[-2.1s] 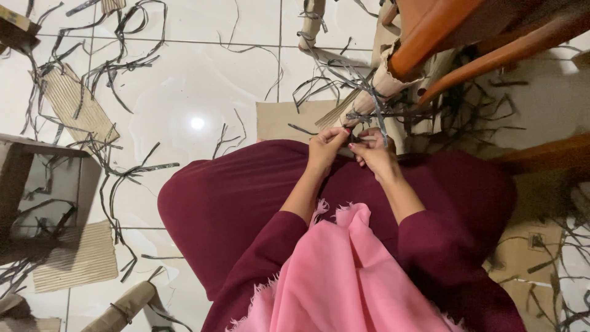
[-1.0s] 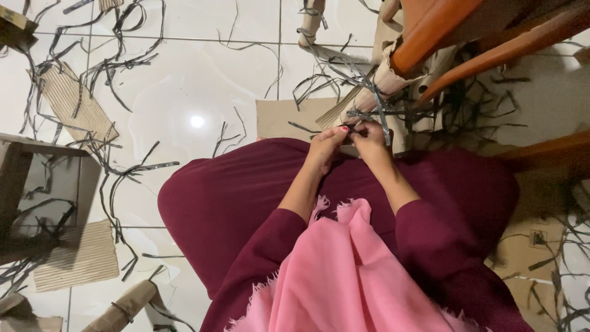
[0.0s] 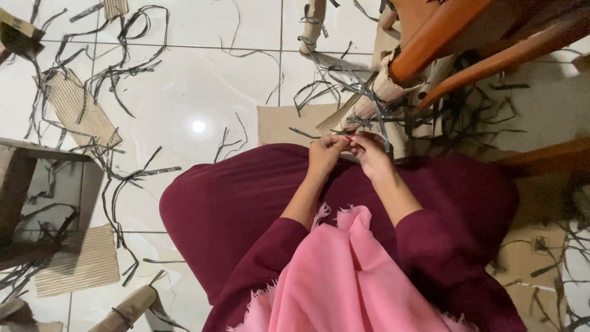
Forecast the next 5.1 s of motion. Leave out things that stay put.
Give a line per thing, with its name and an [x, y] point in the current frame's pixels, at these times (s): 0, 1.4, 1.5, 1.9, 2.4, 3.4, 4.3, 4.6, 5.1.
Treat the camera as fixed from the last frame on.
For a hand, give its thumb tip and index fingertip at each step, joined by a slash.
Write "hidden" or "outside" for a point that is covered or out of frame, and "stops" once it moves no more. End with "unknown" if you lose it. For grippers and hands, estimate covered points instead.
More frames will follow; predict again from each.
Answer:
black plastic string: [348, 135] [352, 130] [350, 129] [329, 114] stops
black plastic string: hidden hidden hidden [311, 137] [311, 137] [330, 146] [346, 131] [344, 128] [342, 126]
left hand: [349, 140]/[349, 138] [338, 130]/[337, 132] [333, 132]/[332, 133] [293, 162]/[295, 158] [290, 152]/[279, 137] [310, 141]/[319, 136] [348, 142]/[346, 121] [345, 144]/[344, 120] [344, 140]/[341, 107]
right hand: [350, 136]/[356, 134] [368, 127]/[372, 124] [368, 130]/[370, 129] [320, 156]/[320, 152] [288, 138]/[296, 120] [313, 164]/[324, 128] [344, 130]/[363, 121] [339, 129]/[355, 125] [339, 120]/[348, 118]

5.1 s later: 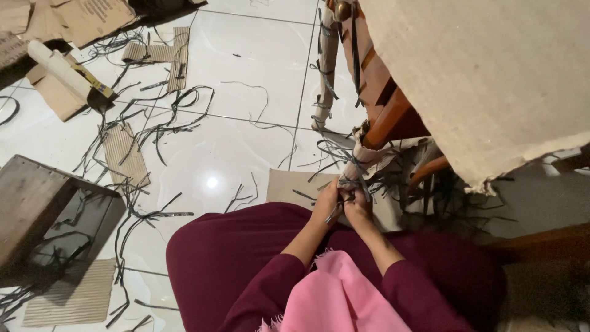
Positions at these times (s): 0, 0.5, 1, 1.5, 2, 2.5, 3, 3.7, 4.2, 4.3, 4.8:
black plastic string: [343, 194] [341, 188] [341, 182] [363, 200] [355, 200] [338, 204] [334, 202] [357, 193] [352, 189] [352, 188] [343, 182]
left hand: [341, 204]/[340, 175] [339, 194]/[339, 167] [334, 187]/[332, 162] [325, 191]/[324, 180] [332, 197]/[328, 181] [327, 197]/[326, 183] [323, 189]/[326, 177] [315, 185]/[321, 180] [313, 183]/[319, 177] [313, 181]/[318, 174] [321, 167]/[327, 161]
right hand: [338, 186]/[346, 186] [334, 178]/[341, 179] [335, 189]/[343, 176] [375, 217]/[379, 213] [364, 193]/[369, 184] [338, 194]/[341, 196] [335, 205]/[333, 200] [386, 186]/[384, 185] [370, 181]/[368, 176] [366, 178]/[365, 175] [346, 182]/[354, 176]

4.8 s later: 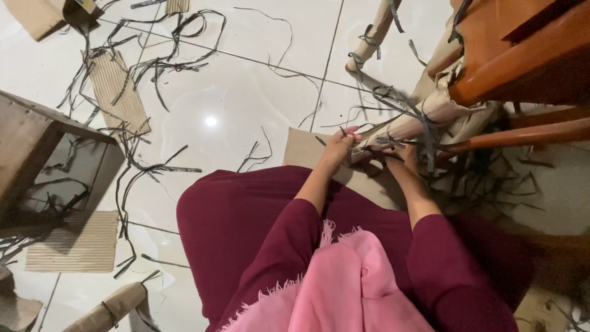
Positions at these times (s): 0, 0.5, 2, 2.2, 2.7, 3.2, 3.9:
black plastic string: [364, 148] [349, 166] [358, 169] [355, 167] [362, 162] [358, 157] [355, 163]
left hand: [352, 134]/[358, 127] [338, 158]/[338, 162] [358, 169]/[363, 169] [354, 166]/[359, 166] [359, 161]/[360, 158] [360, 154]/[358, 146] [357, 168]/[355, 165]
right hand: [374, 152]/[384, 146] [364, 164]/[364, 163] [359, 178]/[356, 173] [356, 175]/[356, 167] [369, 170]/[361, 171] [364, 166]/[355, 163] [359, 171]/[358, 168]

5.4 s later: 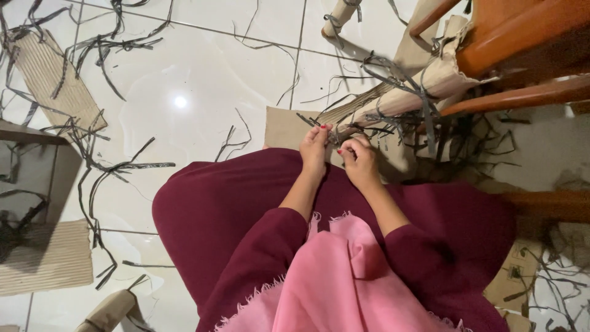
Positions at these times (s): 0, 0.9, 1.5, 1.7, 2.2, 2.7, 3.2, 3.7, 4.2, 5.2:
left hand: [325, 124]/[325, 125] [320, 124]/[315, 121] [335, 137]/[332, 130] [337, 134]/[333, 132] [344, 142]/[336, 133] [342, 139]/[337, 133] [342, 137]/[339, 131] [340, 138]/[339, 135] [340, 138]/[340, 136] [340, 132]/[333, 124]
right hand: [341, 148]/[342, 148] [349, 146]/[351, 144] [347, 145]/[349, 146] [346, 145]/[349, 144] [340, 150]/[341, 148] [335, 154]/[334, 152] [349, 150]/[348, 137] [344, 136]/[339, 133] stops

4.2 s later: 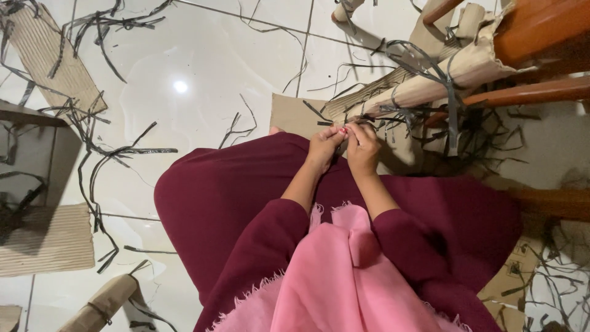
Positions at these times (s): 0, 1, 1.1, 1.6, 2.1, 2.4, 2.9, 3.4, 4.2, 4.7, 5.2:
wooden chair: [516, 48] [516, 48] [516, 48] [516, 48] [516, 48] [516, 48] [516, 48] outside outside outside outside
black plastic string: [344, 128] [346, 123] [346, 123] [350, 124] [343, 123] [354, 131] [368, 131] hidden hidden hidden hidden
left hand: [345, 129]/[345, 127] [347, 124]/[339, 115] [346, 125]/[338, 113] [337, 118]/[325, 105] [329, 112]/[315, 101] [349, 143]/[341, 126] [386, 148]/[372, 124] [378, 98]/[370, 79] [342, 55]/[341, 44] [302, 41]/[301, 38] [304, 80]/[274, 59]
right hand: [348, 127]/[346, 126] [346, 127]/[348, 124] [347, 129]/[349, 124] [360, 129]/[360, 127] [357, 129]/[361, 125] [375, 147]/[381, 133] [464, 128]/[477, 117] [495, 69]/[485, 86] [438, 98]/[433, 116] [396, 111]/[393, 129] [392, 107]/[400, 115]

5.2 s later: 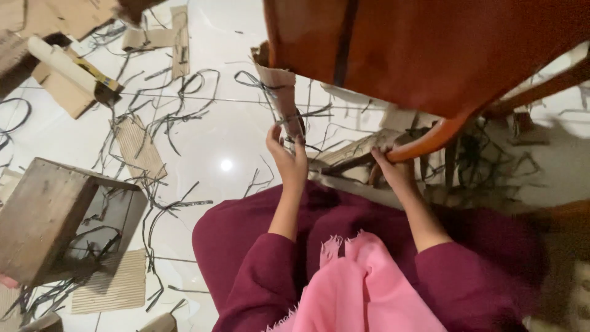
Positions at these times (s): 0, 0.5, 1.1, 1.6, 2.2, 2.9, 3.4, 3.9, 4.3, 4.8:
wooden chair: [387, 65] [409, 74] stops
corrugated cardboard strip: [355, 153] [365, 150] [342, 158] [348, 160] [376, 140] [375, 149] [390, 154] [416, 157] [388, 163] [423, 231]
left hand: [298, 138]/[275, 127] [331, 181]/[337, 173] [334, 173]/[311, 158] [347, 162]/[338, 154] [347, 185]/[338, 176] [345, 188]/[338, 186] [353, 195]/[344, 189] [368, 202]/[367, 180] [372, 199]/[372, 190] [364, 198]/[366, 195]
right hand: [371, 149]/[382, 155] [365, 195]/[370, 190] [354, 165]/[358, 157] [347, 184]/[371, 189] [358, 179]/[361, 181] [362, 181]/[369, 189] [362, 190]/[372, 196] [382, 189]/[396, 187] [388, 192]/[392, 191] [387, 197]/[383, 197]

